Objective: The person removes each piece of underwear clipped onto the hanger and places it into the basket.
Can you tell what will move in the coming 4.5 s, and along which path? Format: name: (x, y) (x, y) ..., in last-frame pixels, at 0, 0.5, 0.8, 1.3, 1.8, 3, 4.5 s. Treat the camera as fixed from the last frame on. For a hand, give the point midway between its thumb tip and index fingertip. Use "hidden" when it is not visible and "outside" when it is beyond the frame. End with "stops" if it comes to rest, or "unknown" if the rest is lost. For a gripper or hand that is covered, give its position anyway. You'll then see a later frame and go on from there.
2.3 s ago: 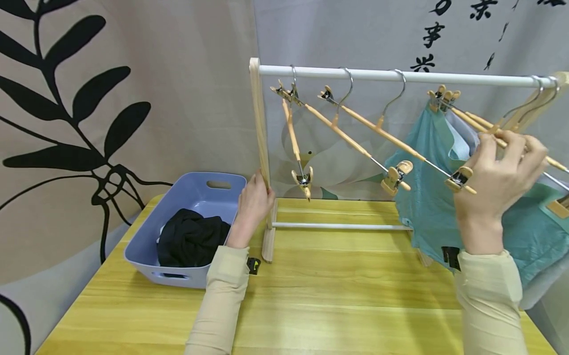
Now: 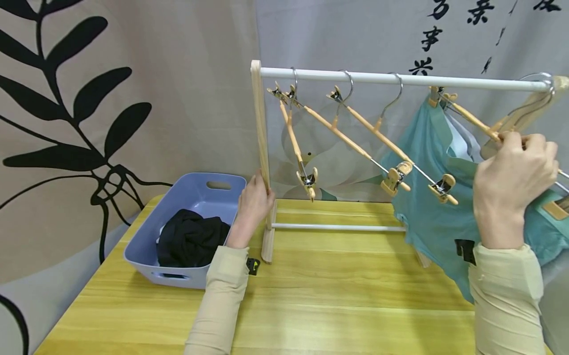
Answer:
teal underwear: (455, 217) (455, 217) (454, 218) (452, 218) (445, 220) (428, 232) (378, 257)
wooden clip hanger: (493, 134) (494, 135) (493, 135) (491, 135) (485, 139) (458, 161) (388, 199)
left hand: (261, 179) (261, 179) (261, 179) (261, 180) (261, 180) (260, 179) (285, 183)
right hand: (502, 135) (502, 134) (499, 132) (500, 134) (494, 138) (467, 165) (401, 205)

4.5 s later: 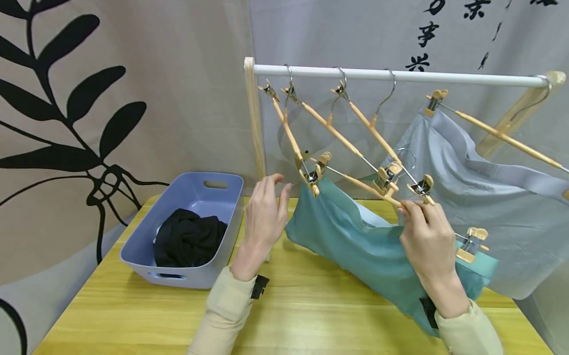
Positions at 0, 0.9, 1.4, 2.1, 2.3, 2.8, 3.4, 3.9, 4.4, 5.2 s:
teal underwear: (375, 254) (359, 267) (357, 271) (353, 273) stops
wooden clip hanger: (384, 196) (360, 217) (354, 221) (352, 224) (351, 224) (350, 224) (348, 223) stops
left hand: (281, 182) (283, 182) (283, 186) (282, 195) (281, 196) (279, 197) (277, 198) stops
right hand: (398, 202) (371, 219) (365, 223) (362, 225) (361, 225) (360, 225) (358, 224) stops

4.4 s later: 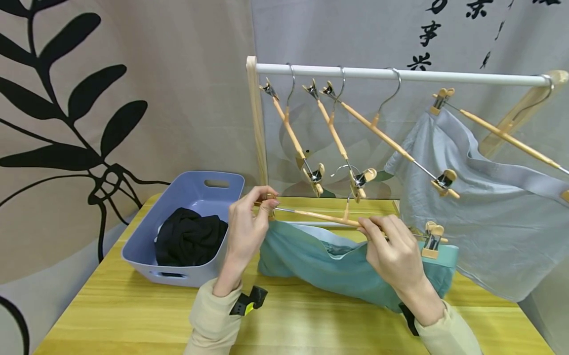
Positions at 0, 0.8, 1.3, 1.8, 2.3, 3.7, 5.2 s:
teal underwear: (352, 273) (357, 275) (365, 285) (375, 295) (372, 297) (379, 294) (379, 288)
wooden clip hanger: (346, 222) (346, 222) (347, 221) (346, 222) (342, 221) (324, 229) (313, 224)
left hand: (274, 197) (274, 196) (273, 197) (274, 199) (273, 191) (307, 225) (296, 222)

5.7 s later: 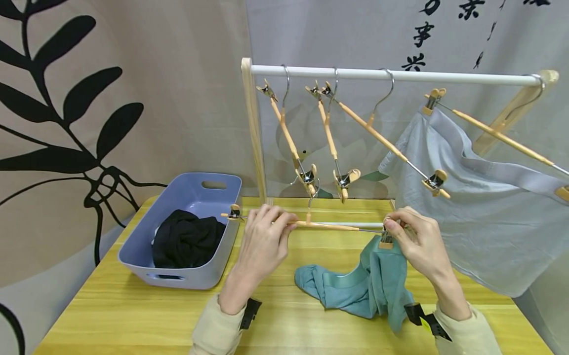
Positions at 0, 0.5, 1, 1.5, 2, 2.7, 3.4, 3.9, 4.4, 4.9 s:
teal underwear: (370, 287) (369, 288) (359, 310) (359, 310) (359, 310) (359, 310) (371, 307) (338, 308) (280, 247) (200, 214)
wooden clip hanger: (309, 224) (308, 224) (308, 224) (311, 225) (322, 229) (342, 219) (348, 217) (354, 215) (362, 214) (360, 213)
left hand: (291, 222) (291, 222) (291, 221) (294, 223) (305, 227) (349, 262) (361, 302) (332, 285) (266, 230) (172, 198)
right hand: (379, 222) (379, 222) (379, 221) (375, 209) (336, 231) (358, 225) (363, 222) (369, 221) (376, 220) (375, 220)

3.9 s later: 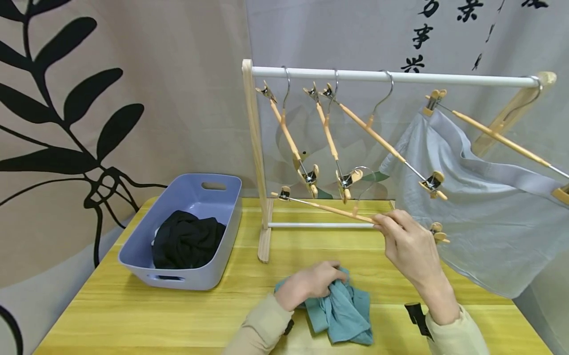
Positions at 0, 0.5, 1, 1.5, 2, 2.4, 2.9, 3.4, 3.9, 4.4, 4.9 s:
teal underwear: (339, 308) (281, 247) (201, 215) (198, 238) (204, 235) (188, 241) stops
wooden clip hanger: (354, 216) (362, 214) (360, 214) (361, 213) (364, 213) (367, 212) (371, 211) (376, 211) (384, 208) (392, 203) (404, 187)
left hand: (332, 286) (266, 231) (173, 199) (170, 213) (186, 211) (214, 202) (243, 189) (254, 176) stops
right hand: (369, 221) (376, 221) (375, 221) (374, 220) (378, 220) (380, 217) (385, 216) (391, 216) (400, 215) (408, 209) (425, 197)

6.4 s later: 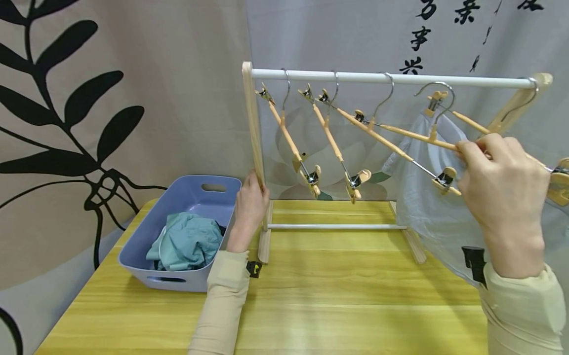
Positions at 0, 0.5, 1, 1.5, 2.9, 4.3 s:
wooden clip hanger: (432, 141) (442, 139) (437, 124) (416, 135) (405, 131) (405, 131)
right hand: (460, 143) (473, 143) (464, 132) (436, 135) (427, 167) (505, 138)

